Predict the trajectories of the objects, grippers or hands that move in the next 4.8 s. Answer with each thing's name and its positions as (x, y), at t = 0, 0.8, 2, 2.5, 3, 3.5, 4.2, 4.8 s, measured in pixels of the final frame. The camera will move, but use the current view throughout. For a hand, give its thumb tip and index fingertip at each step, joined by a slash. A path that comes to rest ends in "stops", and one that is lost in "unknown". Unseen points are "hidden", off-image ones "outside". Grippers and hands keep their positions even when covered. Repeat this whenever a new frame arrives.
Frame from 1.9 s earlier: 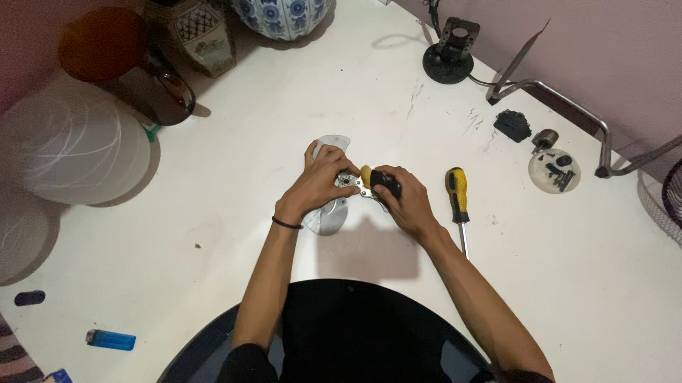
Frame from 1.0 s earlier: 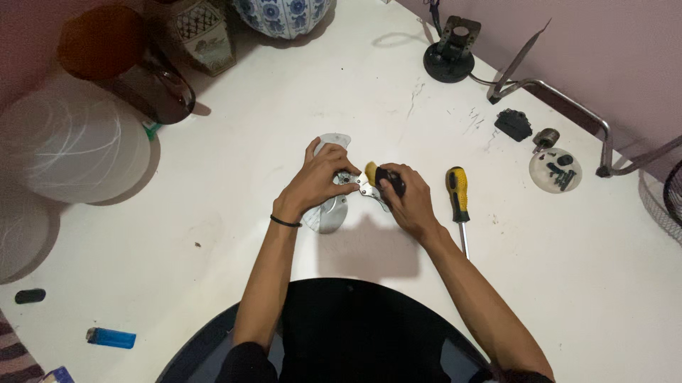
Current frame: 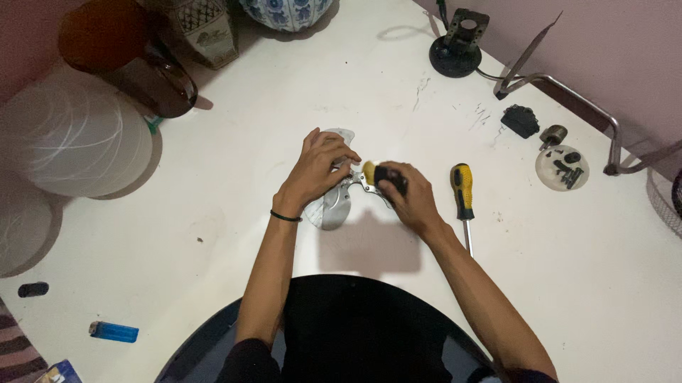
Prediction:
small brush with black handle and yellow bristles: (384, 176) (367, 188) (374, 179) (374, 187) (371, 183) (372, 190) (373, 184) (372, 181)
right hand: (379, 183)/(382, 168) (361, 192)/(364, 178) (375, 183)/(373, 173) (375, 185)/(373, 176) (371, 187)/(370, 176) (371, 189)/(371, 182) (373, 187)/(374, 176) (371, 186)/(373, 175)

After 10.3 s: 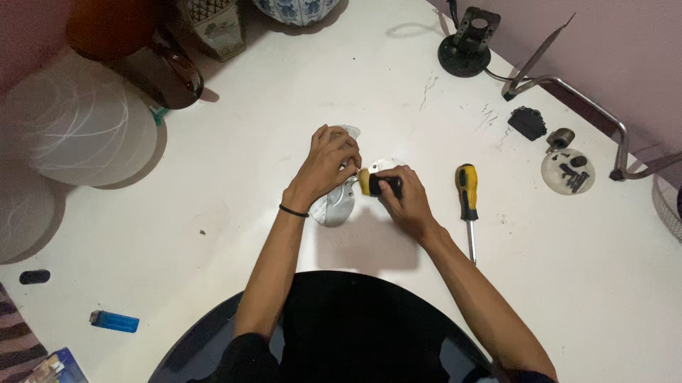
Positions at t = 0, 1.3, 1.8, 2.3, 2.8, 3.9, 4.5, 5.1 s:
small brush with black handle and yellow bristles: (379, 184) (388, 173) (387, 174) (387, 175) (388, 176) (395, 172) (397, 169) (390, 174)
right hand: (379, 183)/(380, 177) (390, 170)/(390, 166) (388, 171)/(389, 167) (389, 173)/(389, 167) (390, 173)/(390, 168) (395, 169)/(397, 166) (399, 167)/(400, 162) (392, 174)/(393, 168)

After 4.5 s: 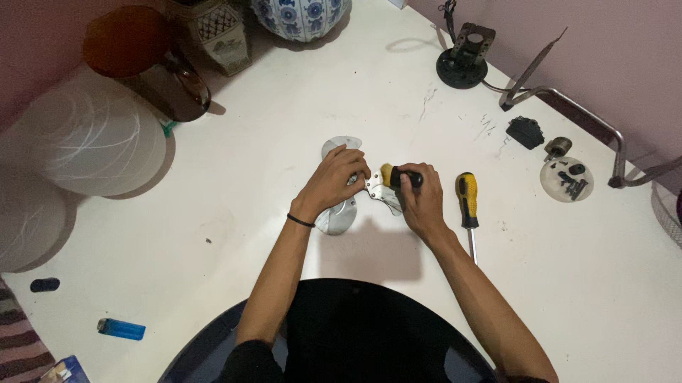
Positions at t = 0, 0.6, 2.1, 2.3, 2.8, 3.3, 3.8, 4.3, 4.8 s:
left hand: (363, 179)/(364, 181) (363, 180)/(363, 181) (362, 180)/(366, 179) (363, 181)/(373, 170) stops
right hand: (402, 176)/(403, 171) (394, 183)/(395, 177) (394, 183)/(395, 177) (399, 180)/(400, 173) (387, 185)/(389, 172) (394, 183)/(393, 175) (402, 177)/(401, 172) (401, 179)/(400, 170) (394, 181)/(393, 174)

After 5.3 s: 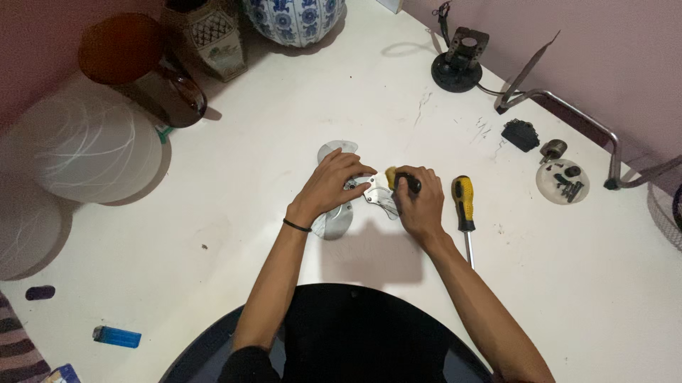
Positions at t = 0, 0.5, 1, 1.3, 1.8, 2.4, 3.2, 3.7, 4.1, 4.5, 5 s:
small brush with black handle and yellow bristles: (403, 181) (402, 183) (406, 182) (414, 177) (415, 171) (406, 182) (406, 173) (400, 179) (397, 181) stops
right hand: (400, 178)/(399, 175) (400, 181)/(397, 176) (404, 179)/(402, 177) (411, 176)/(410, 173) (413, 172)/(414, 165) (405, 178)/(402, 177) (405, 175)/(403, 169) (400, 179)/(397, 175) (397, 180)/(395, 177) (396, 182)/(394, 181) (395, 189)/(394, 178)

